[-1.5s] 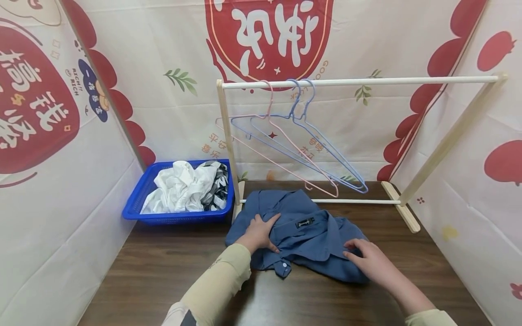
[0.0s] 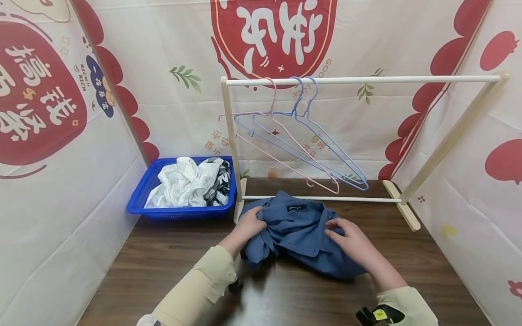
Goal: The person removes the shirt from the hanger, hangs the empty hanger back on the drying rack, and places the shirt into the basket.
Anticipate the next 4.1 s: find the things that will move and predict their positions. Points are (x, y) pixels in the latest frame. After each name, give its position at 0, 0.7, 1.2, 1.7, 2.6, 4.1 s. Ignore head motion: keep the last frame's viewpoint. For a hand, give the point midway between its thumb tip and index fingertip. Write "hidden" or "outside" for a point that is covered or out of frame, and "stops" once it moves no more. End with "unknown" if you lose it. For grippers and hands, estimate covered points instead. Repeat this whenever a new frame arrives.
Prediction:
blue collared shirt: (295, 231) (275, 224) (265, 221) (268, 223) (272, 224) (279, 229)
left hand: (273, 216) (258, 207) (247, 202) (262, 196) (275, 204) (285, 236)
right hand: (334, 228) (324, 219) (317, 215) (319, 215) (320, 218) (322, 239)

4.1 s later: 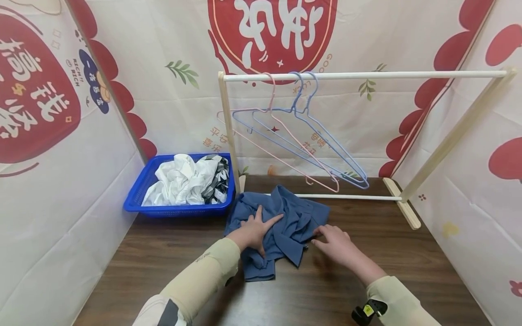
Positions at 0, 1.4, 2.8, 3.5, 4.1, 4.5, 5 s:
blue collared shirt: (278, 227) (273, 232) (272, 237) (275, 247) (274, 245) (271, 231) (256, 209)
left hand: (284, 235) (268, 221) (275, 256) (275, 256) (274, 249) (266, 228) (252, 206)
right hand: (321, 239) (318, 220) (318, 232) (320, 237) (318, 234) (318, 225) (304, 213)

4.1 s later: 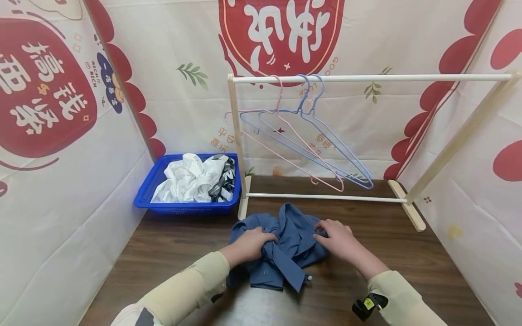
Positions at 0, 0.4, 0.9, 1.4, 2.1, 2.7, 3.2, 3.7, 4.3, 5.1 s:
blue collared shirt: (279, 244) (276, 229) (262, 207) (237, 188) (205, 164) (197, 156) (200, 158) (205, 163) (206, 166) (205, 169)
left hand: (279, 247) (271, 226) (258, 204) (236, 187) (201, 163) (187, 148) (189, 154) (201, 164) (214, 167) (213, 176)
right hand: (322, 233) (323, 225) (309, 212) (292, 202) (270, 188) (269, 183) (272, 184) (270, 186) (274, 188) (280, 194)

